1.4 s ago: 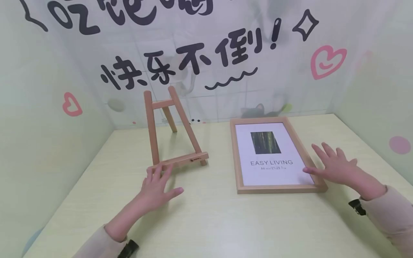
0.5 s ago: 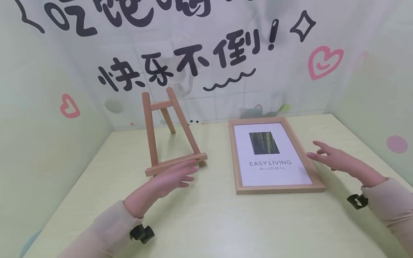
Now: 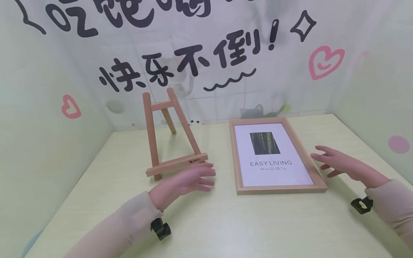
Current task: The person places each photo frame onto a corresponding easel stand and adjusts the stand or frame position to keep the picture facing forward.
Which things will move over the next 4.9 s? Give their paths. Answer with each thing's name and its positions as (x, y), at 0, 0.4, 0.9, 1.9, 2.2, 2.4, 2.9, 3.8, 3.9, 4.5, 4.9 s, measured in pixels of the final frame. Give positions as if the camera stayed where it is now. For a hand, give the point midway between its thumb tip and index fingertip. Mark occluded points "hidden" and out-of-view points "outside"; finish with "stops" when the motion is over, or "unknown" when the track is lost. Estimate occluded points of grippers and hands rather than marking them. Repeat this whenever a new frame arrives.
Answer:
left hand: (208, 169) (218, 168) (227, 167) (236, 174) (238, 174) (239, 172) (240, 167) (233, 170) (233, 172) stops
right hand: (308, 151) (307, 153) (307, 153) (306, 157) (305, 155) (304, 152) (306, 149) (306, 157) (305, 158) (310, 163) (310, 163)

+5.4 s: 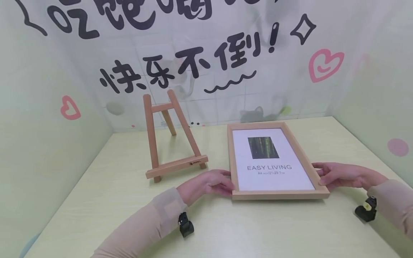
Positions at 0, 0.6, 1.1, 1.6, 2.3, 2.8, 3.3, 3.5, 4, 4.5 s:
wooden photo frame: (270, 157) (268, 154) (267, 146) (267, 144) (267, 138) (268, 132) (267, 125) (266, 122) (265, 114) (261, 107)
left hand: (227, 181) (227, 179) (225, 173) (224, 172) (224, 168) (224, 162) (221, 158) (220, 157) (218, 152) (214, 148)
right hand: (308, 172) (307, 171) (306, 166) (306, 165) (306, 161) (308, 156) (306, 151) (306, 149) (305, 144) (300, 136)

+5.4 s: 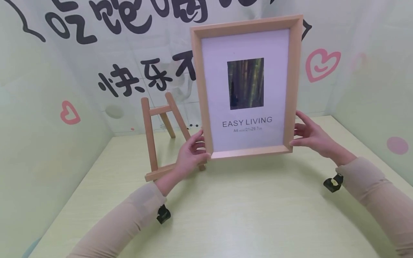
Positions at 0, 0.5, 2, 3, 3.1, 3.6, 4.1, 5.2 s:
wooden photo frame: (247, 99) (238, 96) (212, 104) (198, 107) (197, 107) (192, 109) (188, 108) (181, 110)
left hand: (202, 142) (195, 139) (173, 147) (162, 150) (161, 151) (155, 153) (152, 153) (145, 155)
right hand: (284, 125) (275, 122) (249, 126) (235, 127) (234, 127) (229, 128) (226, 128) (219, 128)

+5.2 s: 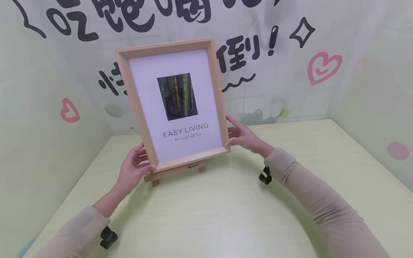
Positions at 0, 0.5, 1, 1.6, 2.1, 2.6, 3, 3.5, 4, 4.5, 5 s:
wooden photo frame: (182, 110) (177, 111) (173, 111) (169, 112) (166, 114) stops
left hand: (144, 155) (140, 156) (137, 157) (134, 158) (131, 159) stops
right hand: (220, 129) (216, 130) (213, 130) (209, 131) (206, 132) (205, 132) stops

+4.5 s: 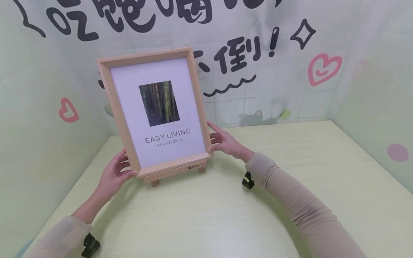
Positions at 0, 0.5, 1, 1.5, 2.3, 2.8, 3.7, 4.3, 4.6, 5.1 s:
right hand: (203, 134) (203, 136) (202, 136) (203, 138) (202, 138) (203, 138) (202, 146) stops

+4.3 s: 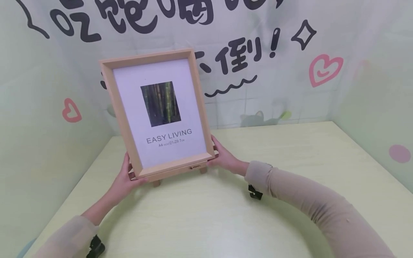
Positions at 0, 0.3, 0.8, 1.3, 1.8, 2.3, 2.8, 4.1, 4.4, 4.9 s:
wooden photo frame: (165, 117) (165, 117) (165, 117) (165, 117) (167, 116) (174, 114) (180, 113) (198, 109) (203, 108) (210, 107)
small wooden easel: (173, 143) (173, 143) (173, 143) (173, 143) (175, 143) (181, 141) (185, 140) (202, 135) (207, 134) (213, 134)
left hand: (135, 163) (134, 163) (133, 166) (133, 166) (135, 165) (142, 161) (147, 159) (164, 153) (168, 152) (175, 150)
right hand: (203, 148) (203, 147) (202, 148) (202, 148) (203, 148) (209, 146) (213, 146) (230, 144) (234, 144) (240, 143)

